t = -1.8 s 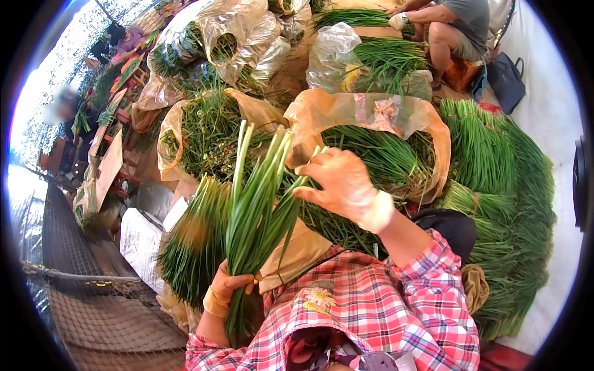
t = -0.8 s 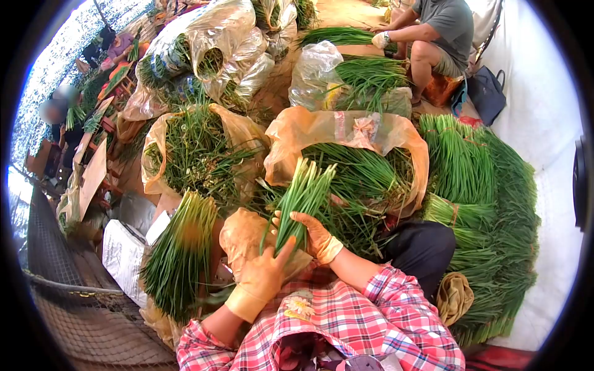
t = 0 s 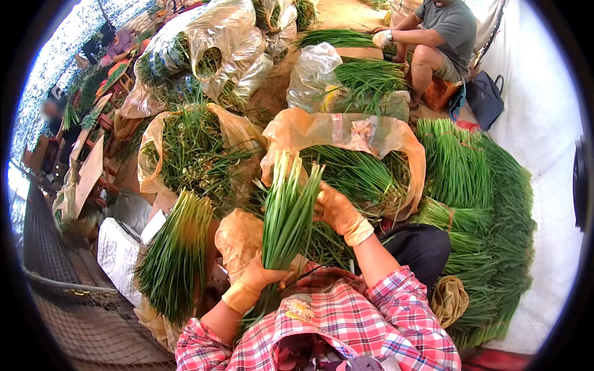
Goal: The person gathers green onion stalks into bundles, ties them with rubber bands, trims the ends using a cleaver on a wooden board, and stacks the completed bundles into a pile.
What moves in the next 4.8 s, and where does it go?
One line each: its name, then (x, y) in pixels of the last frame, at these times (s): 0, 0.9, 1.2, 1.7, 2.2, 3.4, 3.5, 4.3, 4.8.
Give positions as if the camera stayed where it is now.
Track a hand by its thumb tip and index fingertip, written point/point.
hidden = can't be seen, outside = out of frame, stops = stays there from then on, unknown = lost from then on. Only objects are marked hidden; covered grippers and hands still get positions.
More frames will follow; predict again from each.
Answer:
handful of green onion stalks: (286, 223) (267, 235) (254, 242) (274, 259) (235, 243) (364, 180) (392, 194) (163, 236) hidden
left hand: (291, 274)/(292, 257) (263, 289)/(259, 265) (252, 295)/(251, 277) (253, 301)/(254, 281) (232, 298)/(232, 281) (234, 232)/(226, 202) (237, 233)/(222, 199) (194, 257)/(161, 228) (192, 250)/(169, 226)
right hand: (317, 197)/(306, 185) (321, 180)/(325, 181) (320, 218)/(315, 202) (309, 211)/(298, 193) (358, 217)/(359, 210) (346, 114)/(346, 109) (333, 106)/(338, 101) (178, 206)/(178, 204) (191, 217)/(193, 216)

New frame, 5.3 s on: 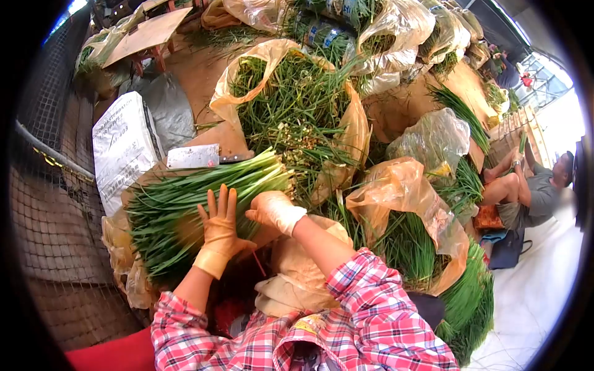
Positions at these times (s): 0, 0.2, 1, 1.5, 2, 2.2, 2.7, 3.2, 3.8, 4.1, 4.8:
large green onion bundle: (204, 204) (206, 207) (210, 205) (209, 205) (206, 206) (207, 205) (206, 231) (206, 233) (211, 245) (216, 246) (220, 249)
red band: (259, 264) (259, 264) (250, 240) (243, 221) (231, 190) (232, 189) (238, 203) (245, 217) (243, 226) (244, 232) (244, 233)
left hand: (251, 245)/(232, 190) (242, 233)/(230, 187) (236, 229)/(228, 182) (235, 231)/(228, 186) (233, 228)/(226, 193) (222, 174)/(220, 159) (244, 210)/(244, 200) (239, 200)/(242, 190) (228, 223)/(227, 212) (209, 206)/(206, 195) (237, 210)/(234, 209)
right hand: (248, 215)/(258, 213) (267, 231)/(269, 227) (277, 226)/(279, 224) (252, 219)/(248, 216) (235, 193)/(238, 190) (238, 195)/(240, 191) (252, 225)/(254, 219) (253, 225)/(255, 220) (256, 233)/(256, 228) stops

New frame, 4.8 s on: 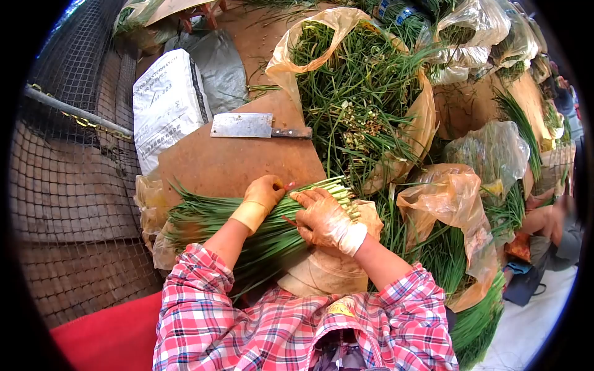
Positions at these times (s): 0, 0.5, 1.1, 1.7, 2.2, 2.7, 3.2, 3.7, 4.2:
large green onion bundle: (258, 227) (262, 222) (269, 209) (269, 214) (265, 216) (264, 215) (257, 211) (257, 216) (279, 206)
red band: (288, 220) (292, 217) (294, 231) (296, 181) (306, 203) (306, 203) (291, 195) (296, 205) hidden
left hand: (284, 191)/(281, 188) (287, 185)/(286, 178) (292, 173)/(293, 168) (293, 169)/(290, 167) (293, 172)/(293, 169) (290, 171)/(289, 171) (301, 213)/(301, 213) (298, 247)/(288, 218) (284, 224)/(277, 176)
right hand: (303, 227)/(303, 220) (307, 222)/(310, 216) (306, 228)/(310, 225) (297, 187)/(303, 191) (295, 182)/(302, 190) (293, 185)/(303, 185) (313, 221)/(300, 167) (326, 201)/(316, 180) (279, 194)/(279, 192)

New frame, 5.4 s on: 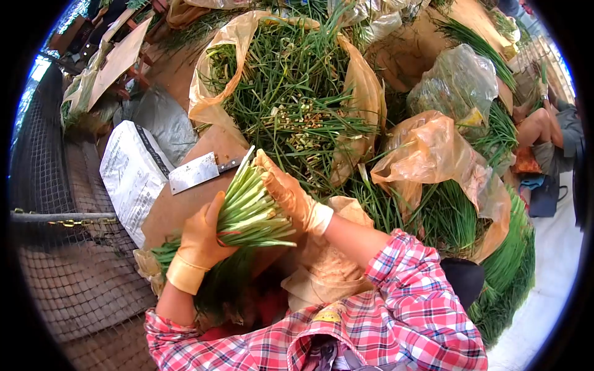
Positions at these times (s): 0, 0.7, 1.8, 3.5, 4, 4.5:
large green onion bundle: (223, 227) (213, 239) (201, 256) (200, 260) (220, 234) (156, 280)
red band: hidden (238, 215) (235, 221) hidden hidden (154, 311)
left hand: (239, 241)/(221, 192) (247, 243)/(236, 195) (252, 252)/(205, 225) (240, 226)/(225, 204) (245, 231)/(217, 202) (173, 291)/(152, 251)
right hand: (264, 179)/(262, 153) (267, 161)/(266, 159) (258, 220)/(231, 191) (216, 225)/(216, 233) (245, 249)/(248, 255) (241, 188)/(224, 161)

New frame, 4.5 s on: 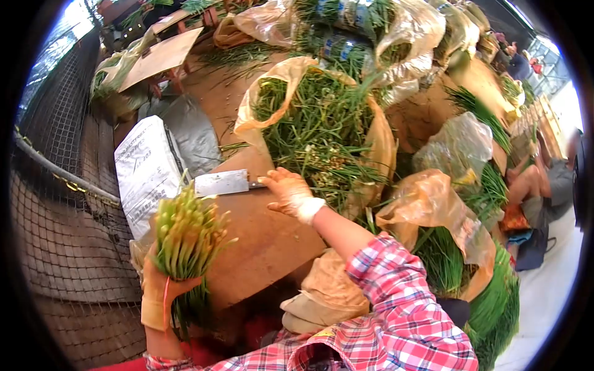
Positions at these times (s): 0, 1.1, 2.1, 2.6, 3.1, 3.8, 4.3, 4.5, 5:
large green onion bundle: (186, 260) (224, 250) (225, 244) (231, 244) (246, 235) (247, 235) (247, 244) (254, 264) (367, 331)
red band: (167, 292) hidden (242, 278) (239, 281) hidden hidden hidden hidden (361, 342)
cleaver: (227, 182) (302, 182) (291, 215) (295, 198) (298, 184) (228, 190) stops
left hand: (199, 274)/(183, 234) (273, 243)/(254, 188) (280, 235)/(264, 210) (277, 228)/(265, 211) (276, 237)/(262, 211) (286, 235)/(269, 207) (289, 238)/(275, 212) (295, 246)/(289, 225) (390, 315)/(394, 268)
right hand: (271, 204)/(263, 177) (330, 243)/(329, 222) (323, 249)/(326, 243) (293, 236)/(297, 241) (317, 219)/(318, 213) (275, 177)/(272, 165) (339, 212)/(337, 200) (321, 242)/(322, 206) (436, 318)/(445, 292)

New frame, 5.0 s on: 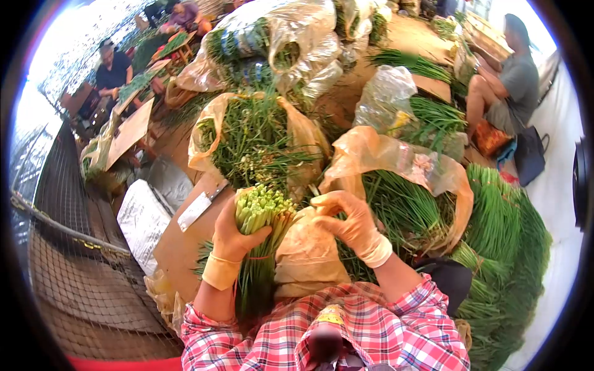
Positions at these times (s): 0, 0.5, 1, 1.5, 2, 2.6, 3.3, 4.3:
large green onion bundle: (257, 246) (324, 255) (314, 252) (306, 263) (302, 273) (317, 285) (277, 168) (435, 229)
red band: (257, 258) (323, 265) (297, 270) (306, 268) (291, 280) (319, 289) (218, 128) (435, 206)
tan wiping cloth: (462, 332) (462, 332) (462, 332) (479, 301) (358, 211) (363, 209) (445, 337) (435, 343)
left hand: (271, 229)/(254, 191) (345, 235)/(334, 199) (318, 261)/(318, 206) (312, 266)/(320, 231) (314, 280)/(305, 241) (329, 300)/(323, 258) (261, 185)/(250, 153) (436, 217)/(429, 191)
right hand: (315, 223)/(316, 199) (377, 200)/(373, 207) (492, 307)/(502, 299) (488, 303)/(488, 300) (367, 206)/(367, 202) (367, 229)/(364, 208) (450, 346)/(458, 341) (519, 319)/(516, 329)

